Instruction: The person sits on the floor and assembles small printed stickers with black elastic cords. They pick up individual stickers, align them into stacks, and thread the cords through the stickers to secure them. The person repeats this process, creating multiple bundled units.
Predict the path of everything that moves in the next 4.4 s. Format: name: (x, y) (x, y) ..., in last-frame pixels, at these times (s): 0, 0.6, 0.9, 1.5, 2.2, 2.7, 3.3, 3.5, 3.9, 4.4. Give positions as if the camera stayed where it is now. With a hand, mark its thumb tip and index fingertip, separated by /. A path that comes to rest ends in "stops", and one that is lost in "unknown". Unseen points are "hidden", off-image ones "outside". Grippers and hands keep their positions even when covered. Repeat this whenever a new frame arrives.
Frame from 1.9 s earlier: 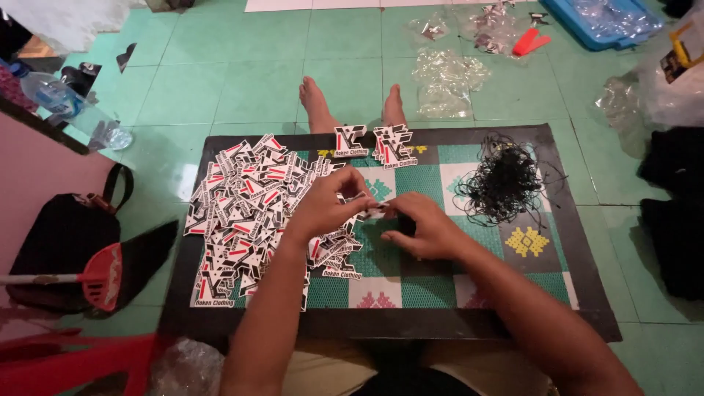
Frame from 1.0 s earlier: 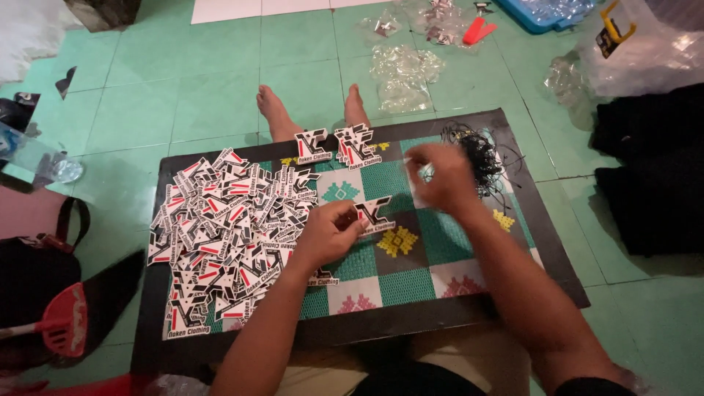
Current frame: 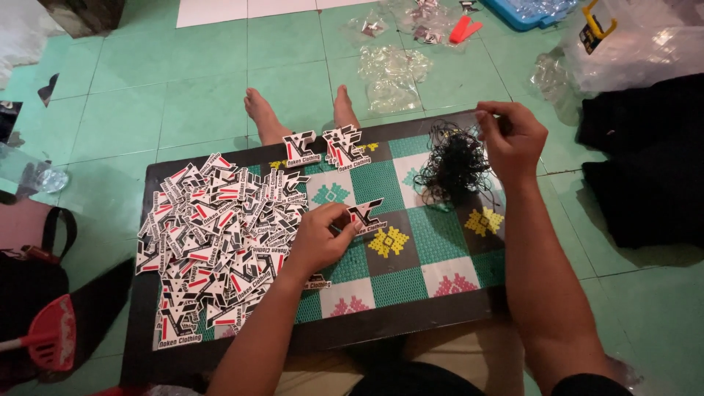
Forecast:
printed logo sticker: (366, 217) (367, 217) (362, 210) (348, 206) (355, 213) (355, 200) (359, 206) (360, 209) (360, 211) (365, 217)
thin black elastic cord: (480, 130) (460, 144) (412, 177) (378, 218) hidden hidden (372, 193) (365, 197) hidden hidden
left hand: (357, 224)/(354, 218) (359, 222)/(353, 220) (352, 218)/(350, 214) (343, 209)/(353, 200) (352, 214)/(353, 205) (348, 205)/(345, 203) (355, 213)/(347, 191) (358, 215)/(351, 191) (358, 217)/(353, 192) (353, 213)/(356, 196)
right hand: (481, 111)/(481, 108) (469, 124)/(460, 134) (429, 161)/(420, 156) (383, 220)/(371, 213) (376, 217)/(369, 198) (373, 197)/(372, 195) (373, 190)/(374, 190) (370, 192)/(371, 193) (369, 194)/(371, 195) (372, 204)/(375, 200)

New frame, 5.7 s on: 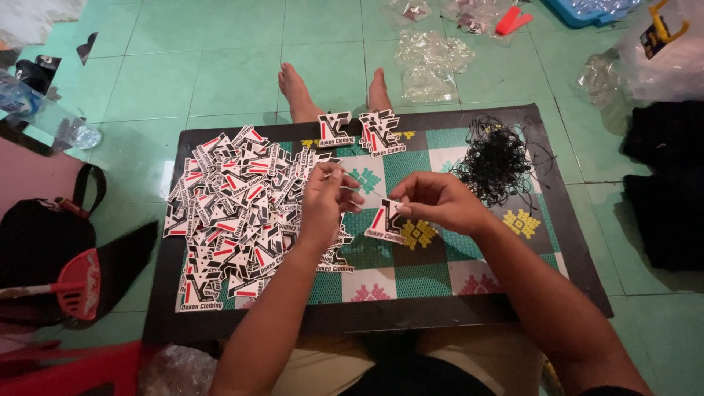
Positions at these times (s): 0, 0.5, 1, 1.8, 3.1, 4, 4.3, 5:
printed logo sticker: (386, 221) (392, 239) (388, 230) (392, 137) (375, 117) hidden hidden hidden
stack of corded logo stickers: (380, 132) (380, 132) (380, 132) (380, 132) (380, 132) (377, 131) (379, 131) (387, 150)
left hand: (335, 172)/(339, 170) (317, 169)/(322, 168) (335, 172)/(338, 167) (370, 201)/(363, 183) (372, 211)/(370, 186) (373, 212)/(371, 185) (373, 210)/(370, 183) (384, 210)/(341, 152)
right hand: (399, 212)/(392, 197) (401, 228)/(378, 208) (392, 227)/(389, 222) (393, 126)/(385, 86) (374, 141)/(362, 98) (370, 150)/(379, 90) (370, 152)/(384, 108) (382, 147)/(389, 153)

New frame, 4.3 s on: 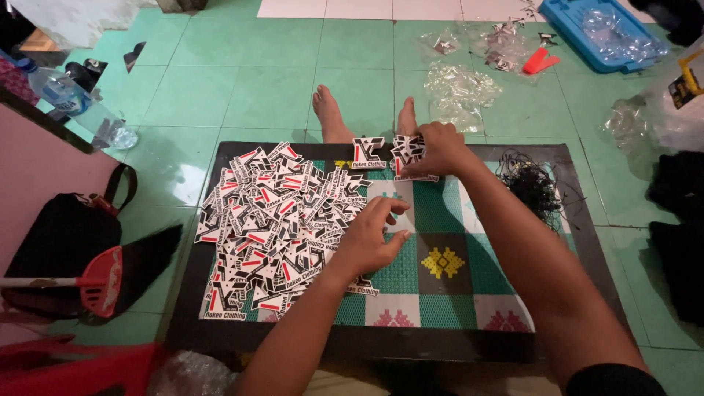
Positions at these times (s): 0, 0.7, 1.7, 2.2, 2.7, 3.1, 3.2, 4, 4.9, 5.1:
stack of corded logo stickers: (411, 156) (424, 176) (413, 222) (415, 227) (409, 228) stops
left hand: (407, 234)/(406, 207) (422, 235)/(383, 175) (427, 254)/(407, 198) (428, 258)/(411, 188) (402, 243)/(412, 197) (396, 248)/(409, 204) (391, 244)/(405, 201) (392, 250)/(400, 210) (399, 244)/(403, 207) (405, 254)/(404, 210)
right hand: (401, 176)/(417, 134) (419, 172)/(424, 179) (420, 208)/(408, 231) (411, 231)/(413, 226) (418, 222)/(421, 219) (433, 202)/(422, 212) (443, 197)/(428, 202) (465, 192)/(470, 180) (406, 277)/(418, 190) (410, 266)/(412, 201)

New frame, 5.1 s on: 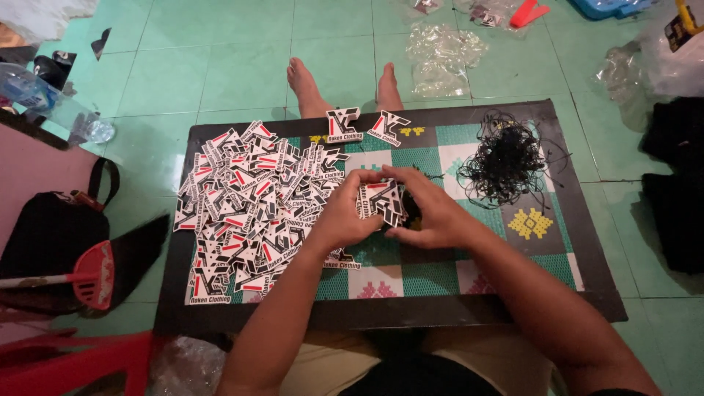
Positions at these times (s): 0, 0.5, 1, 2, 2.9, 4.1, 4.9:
stack of corded logo stickers: (381, 201) (383, 200) (381, 203) (377, 201) (374, 202) (370, 192) (366, 192)
left hand: (382, 224)/(379, 180) (377, 234)/(372, 170) (378, 229)/(383, 177) (383, 221)/(379, 184) (377, 224)/(379, 183) (368, 214)/(369, 180) (365, 211)/(366, 181)
right hand: (385, 236)/(383, 169) (395, 240)/(386, 167) (392, 230)/(389, 170) (391, 222)/(386, 177) (398, 227)/(388, 174) (382, 237)/(402, 199) (412, 191)/(410, 190)

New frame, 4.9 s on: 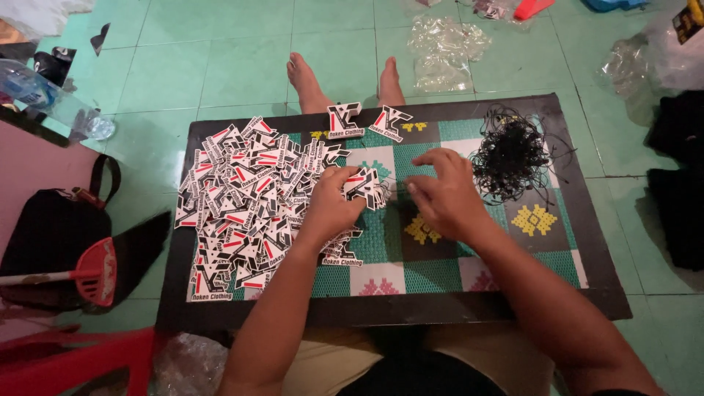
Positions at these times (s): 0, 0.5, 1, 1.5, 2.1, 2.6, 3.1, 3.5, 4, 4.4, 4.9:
stack of corded logo stickers: (366, 187) (372, 202) (367, 205) (360, 198) (365, 201) (360, 195) (385, 207) (384, 202) (381, 198) (359, 190) (354, 193)
left hand: (366, 206)/(367, 176) (364, 212)/(378, 181) (354, 216)/(382, 184) (350, 209)/(373, 174) (352, 212)/(378, 179) (346, 208)/(366, 175) (378, 224)/(388, 191) (384, 210)/(387, 181) (377, 218)/(374, 200) (350, 208)/(343, 199) (352, 208)/(341, 201)
right hand: (413, 186)/(411, 185) (389, 237)/(395, 154) (390, 211)/(380, 181) (394, 207)/(409, 199) (379, 225)/(384, 159) (399, 191)/(397, 208) (410, 182)/(405, 203) (409, 184)/(405, 203) (409, 175)/(403, 197) (431, 158)/(424, 157) (397, 134)/(398, 109)

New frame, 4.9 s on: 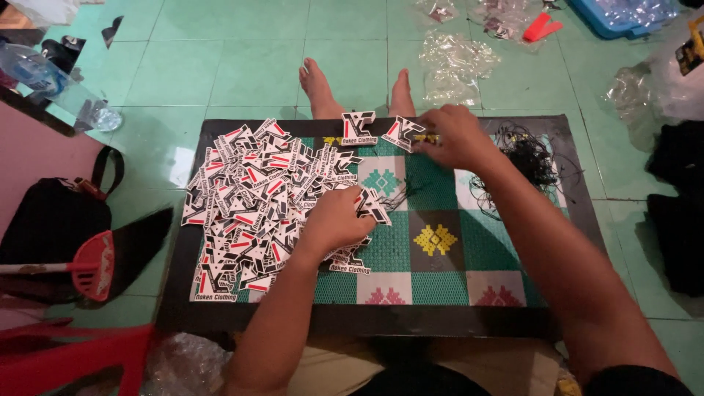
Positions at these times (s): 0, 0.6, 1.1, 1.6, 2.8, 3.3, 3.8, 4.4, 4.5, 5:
stack of corded logo stickers: (373, 206) (369, 192) (374, 193) (376, 200) (381, 205) (380, 210) (376, 203) (374, 207) (374, 203) (391, 204)
printed logo sticker: (403, 133) (409, 118) (416, 148) (395, 183) hidden hidden hidden hidden hidden hidden
left hand: (371, 221)/(359, 212) (372, 211)/(361, 199) (364, 200)/(369, 192) (362, 204)/(373, 190) (369, 208)/(382, 191) (365, 211)/(377, 203) (356, 210)/(374, 201) (376, 234)/(381, 213) (375, 228)/(378, 208) (403, 217)/(401, 179)
right hand: (415, 149)/(418, 124) (408, 115)/(418, 101) (413, 137)/(422, 136) (386, 182)/(397, 176) (419, 189)/(385, 159) (395, 216)/(377, 182) (418, 188)/(419, 203) (431, 185)/(433, 203) (436, 177)/(436, 197) (414, 158)/(421, 178)

